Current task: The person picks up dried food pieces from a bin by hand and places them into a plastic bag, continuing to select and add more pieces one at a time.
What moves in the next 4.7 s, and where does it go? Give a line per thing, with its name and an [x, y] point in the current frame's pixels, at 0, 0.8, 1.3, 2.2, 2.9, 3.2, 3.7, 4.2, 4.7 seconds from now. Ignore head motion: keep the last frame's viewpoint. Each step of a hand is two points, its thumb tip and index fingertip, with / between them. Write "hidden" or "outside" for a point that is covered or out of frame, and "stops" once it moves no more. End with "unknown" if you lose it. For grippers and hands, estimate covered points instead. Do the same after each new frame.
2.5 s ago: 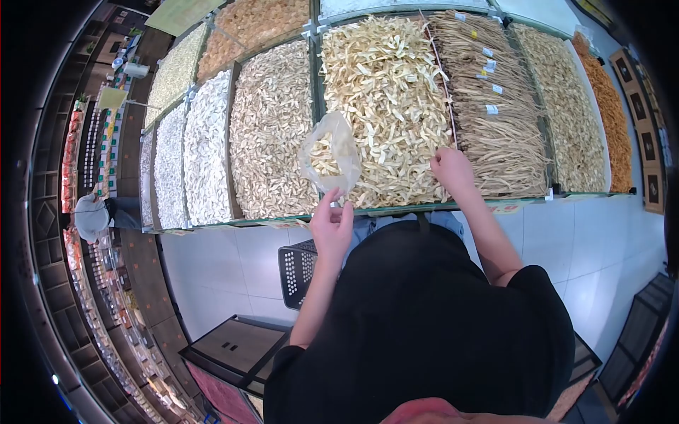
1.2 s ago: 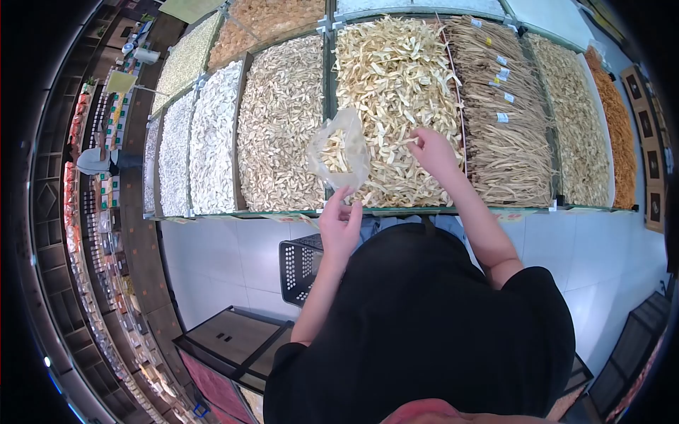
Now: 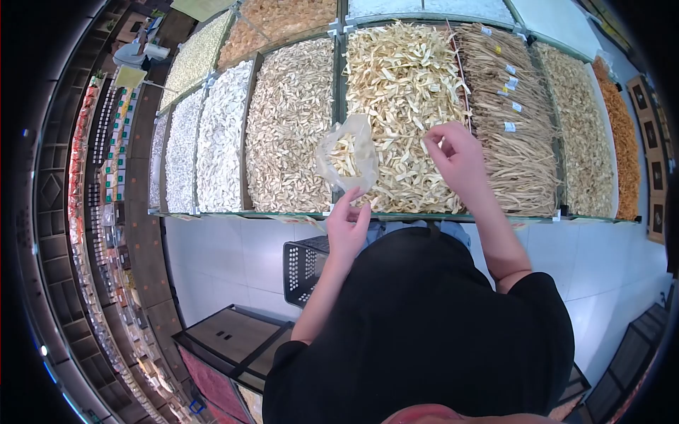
pale dried food slice: hidden hidden hidden [422, 146] [348, 153] hidden hidden hidden hidden
left hand: [366, 206]/[356, 187] [366, 207]/[357, 191] [367, 206]/[358, 189] [368, 206]/[359, 189] [368, 205]/[358, 187] [369, 205]/[360, 188] [367, 206]/[358, 189] [363, 199]/[356, 183] [356, 196]/[352, 178]
right hand: [429, 144]/[430, 139] [404, 159]/[406, 153] [412, 166]/[406, 161] [420, 153]/[418, 143] [350, 163]/[345, 147] [376, 186]/[367, 169] [417, 160]/[423, 156] [414, 157]/[420, 153] [399, 148]/[403, 139]

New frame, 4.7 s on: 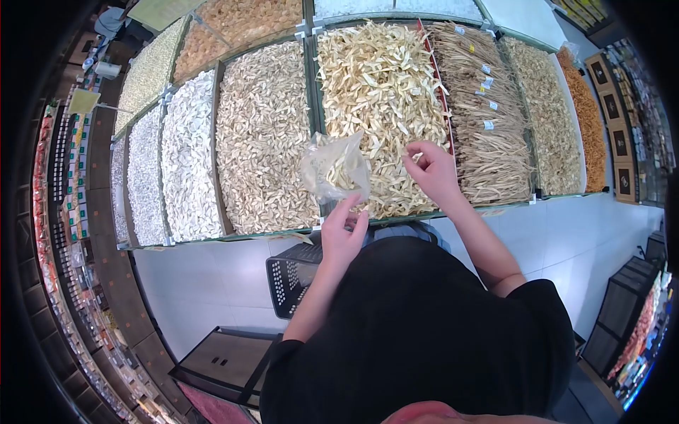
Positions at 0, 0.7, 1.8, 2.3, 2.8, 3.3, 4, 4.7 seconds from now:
clear plastic bag: [336, 169] [323, 170] [323, 168] [323, 164] [326, 164] [323, 169] [329, 167] [339, 164]
pale dried food slice: hidden hidden hidden [415, 136] [386, 167] [348, 183] hidden hidden
left hand: [365, 214]/[358, 196] [348, 213]/[344, 201] [336, 204]/[332, 201] [352, 185]/[335, 191] [350, 190]/[341, 195] [326, 192]/[327, 196] stops
right hand: [404, 162]/[407, 152] [332, 158]/[331, 149] [398, 119]/[405, 116] [418, 127]/[422, 127] [398, 176]/[398, 175] [355, 187]/[359, 184] [388, 158]/[396, 146] [393, 143]/[400, 149]

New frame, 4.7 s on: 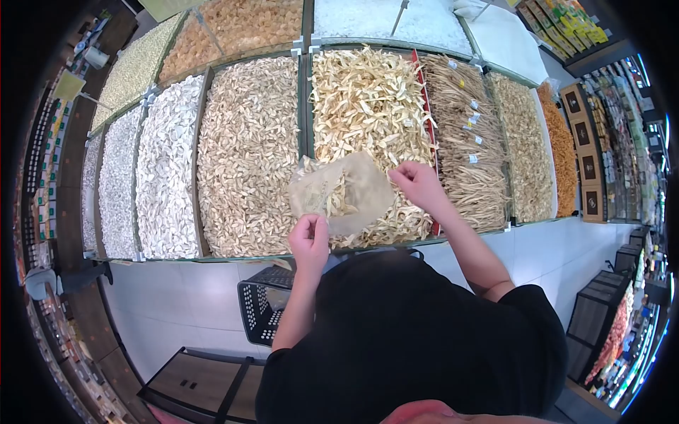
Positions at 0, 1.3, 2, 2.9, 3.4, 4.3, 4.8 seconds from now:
pale dried food slice: hidden [405, 151] [377, 188] hidden hidden hidden hidden
pale dried food slice: hidden hidden hidden [406, 155] [366, 212] hidden hidden
left hand: [321, 218]/[324, 224] [327, 219]/[329, 225] [329, 218]/[333, 223] [332, 223]/[335, 226] [332, 217]/[334, 221] [333, 225]/[336, 229] [332, 225]/[335, 229]
right hand: [392, 176]/[397, 181] [405, 149]/[407, 148] [386, 196]/[388, 188] [409, 152]/[411, 149] [380, 210]/[382, 203] [384, 150]/[389, 147] [392, 156]/[396, 156]

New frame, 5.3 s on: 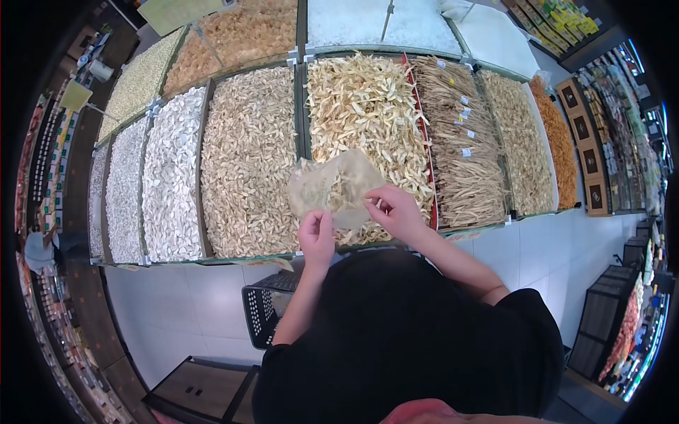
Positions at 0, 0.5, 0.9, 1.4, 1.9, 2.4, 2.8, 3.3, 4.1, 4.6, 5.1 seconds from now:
pale dried food slice: hidden hidden hidden hidden hidden hidden [395, 152] [364, 200] hidden hidden hidden
pale dried food slice: hidden hidden hidden hidden hidden hidden hidden hidden hidden [416, 154] [377, 176]
left hand: [326, 213]/[329, 218] [327, 216]/[330, 220] [324, 217]/[327, 221] [324, 214]/[327, 218] [318, 217]/[321, 221] [318, 211]/[322, 217] [322, 208]/[325, 212] [322, 210]/[326, 217] [348, 234]/[345, 238] [362, 224]/[365, 235] [363, 224]/[374, 231]
right hand: [369, 205]/[369, 197] [398, 165]/[399, 162] [391, 162]/[394, 160] [395, 181]/[394, 175] [388, 159]/[389, 154] [372, 159]/[374, 159] [393, 154]/[393, 153] [371, 206]/[372, 199] [375, 162]/[377, 161] [420, 154]/[422, 153] [381, 187]/[381, 171]

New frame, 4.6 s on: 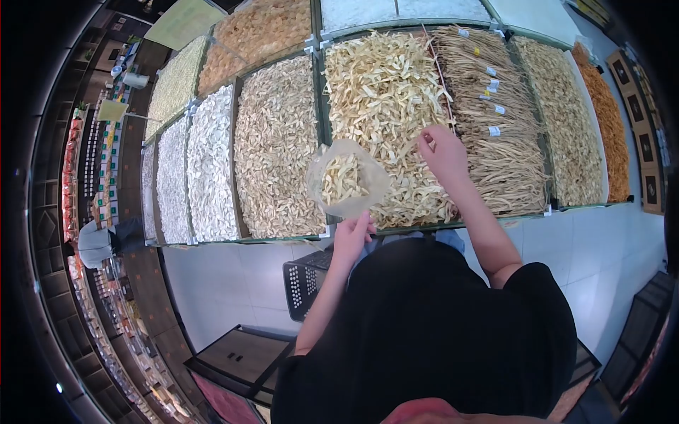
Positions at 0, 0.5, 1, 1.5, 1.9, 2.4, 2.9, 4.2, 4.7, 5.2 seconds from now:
pale dried food slice: [417, 139] [361, 168] hidden hidden hidden hidden hidden hidden hidden hidden
pale dried food slice: hidden hidden hidden hidden [407, 153] [358, 190] hidden hidden hidden hidden
pale dried food slice: hidden hidden hidden hidden hidden hidden hidden [410, 158] [357, 185] hidden
right hand: [422, 139]/[425, 137] [365, 180]/[365, 162] [403, 163]/[406, 157] [404, 165]/[405, 162] [410, 151]/[411, 149] [362, 192]/[361, 183] [417, 163]/[421, 159] [411, 161]/[412, 157] [362, 189]/[363, 176] [399, 115]/[401, 104]

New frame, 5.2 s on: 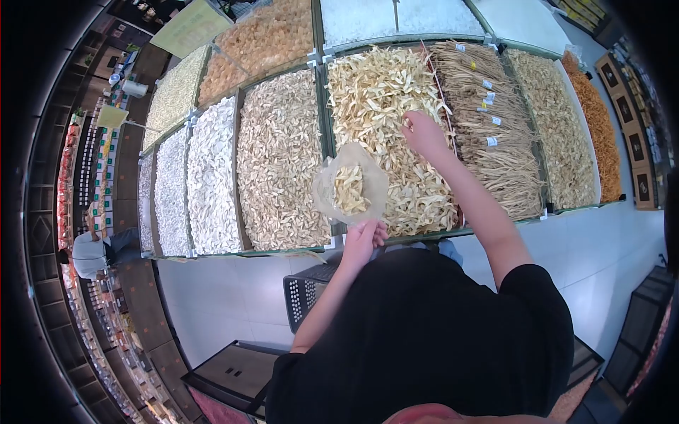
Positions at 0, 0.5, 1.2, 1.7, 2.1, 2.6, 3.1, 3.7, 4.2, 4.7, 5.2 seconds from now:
pale dried food slice: hidden hidden hidden hidden hidden hidden hidden hidden hidden [414, 136] [362, 191]
left hand: [374, 219]/[385, 228] [367, 217]/[376, 226] [365, 212]/[375, 221] [364, 215]/[373, 224] [364, 214]/[373, 223] [362, 210]/[371, 220] [365, 210]/[374, 219] stops
right hand: [404, 128]/[406, 117] [396, 108]/[396, 107] [401, 168]/[403, 164] [376, 182]/[373, 172] [401, 140]/[403, 129] [378, 118]/[372, 115] [381, 139]/[383, 128] [391, 172]/[391, 159] [403, 134]/[412, 134] [411, 136]/[416, 137] [372, 196]/[373, 188]

